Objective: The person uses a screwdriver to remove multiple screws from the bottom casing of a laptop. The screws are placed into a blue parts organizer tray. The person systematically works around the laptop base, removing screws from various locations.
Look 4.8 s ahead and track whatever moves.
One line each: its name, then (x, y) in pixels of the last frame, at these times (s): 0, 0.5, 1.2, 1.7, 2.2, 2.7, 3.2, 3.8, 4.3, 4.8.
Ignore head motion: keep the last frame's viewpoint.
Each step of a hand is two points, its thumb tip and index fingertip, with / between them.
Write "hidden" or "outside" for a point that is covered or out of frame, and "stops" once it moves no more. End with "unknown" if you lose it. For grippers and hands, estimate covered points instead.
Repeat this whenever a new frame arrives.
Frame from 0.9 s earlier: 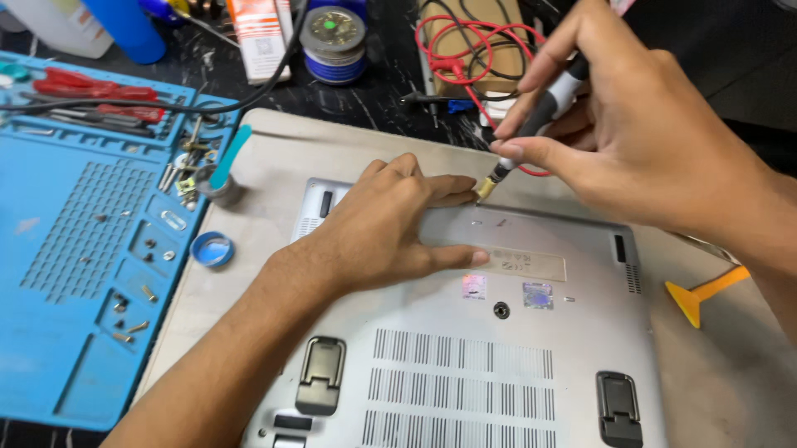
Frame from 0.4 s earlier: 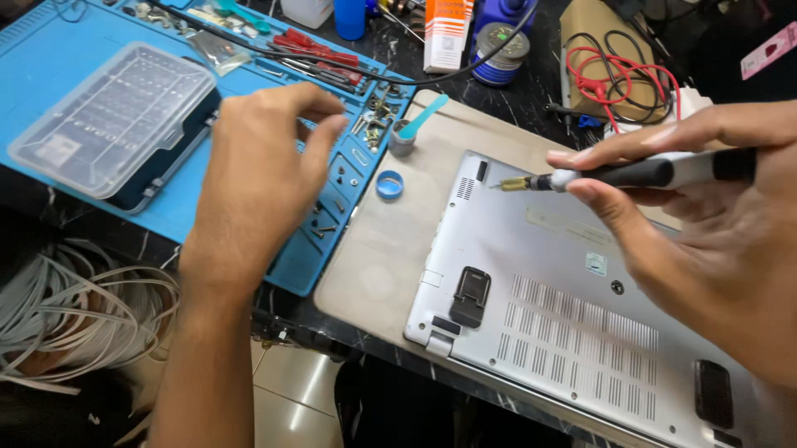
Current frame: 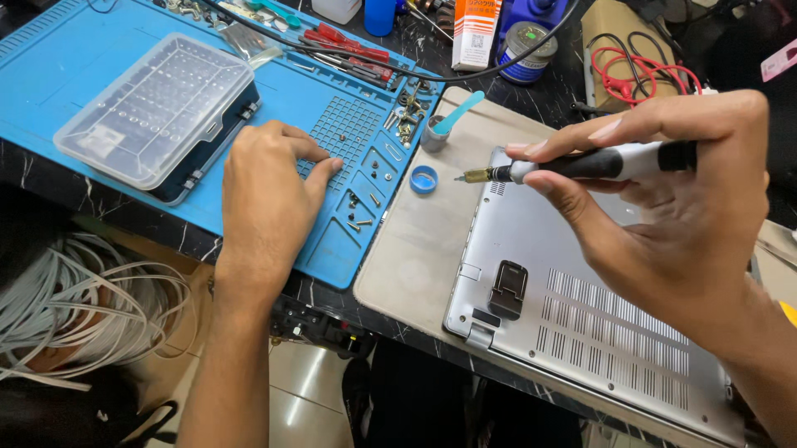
black and grey screwdriver: (583, 164) outside outside outside outside outside outside outside outside outside
left hand: (336, 164)/(325, 159) (460, 164)/(462, 175) outside outside outside (768, 324)/(764, 235) (748, 308)/(731, 243) (746, 308)/(726, 239) stops
right hand: (525, 180)/(625, 135) (786, 240)/outside outside outside outside outside outside outside outside outside

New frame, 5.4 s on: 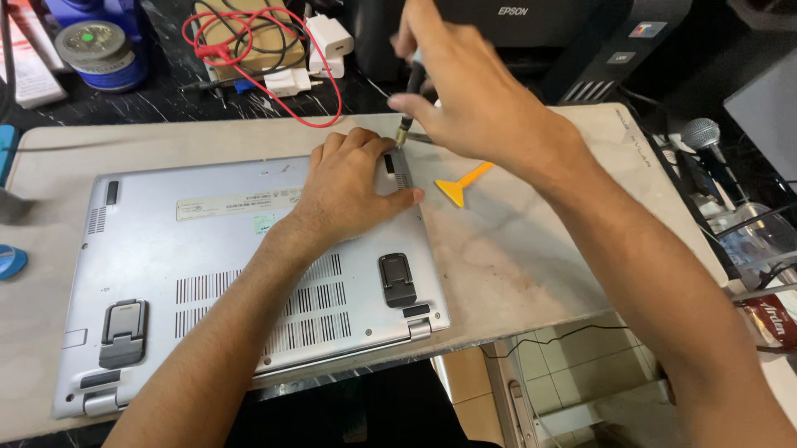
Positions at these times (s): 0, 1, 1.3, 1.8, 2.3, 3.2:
right hand: (394, 105)/(403, 52) (399, 103)/(420, 65) (411, 105)/(408, 59) (407, 111)/(408, 56) (383, 104)/(410, 54) (396, 113)/(402, 60)

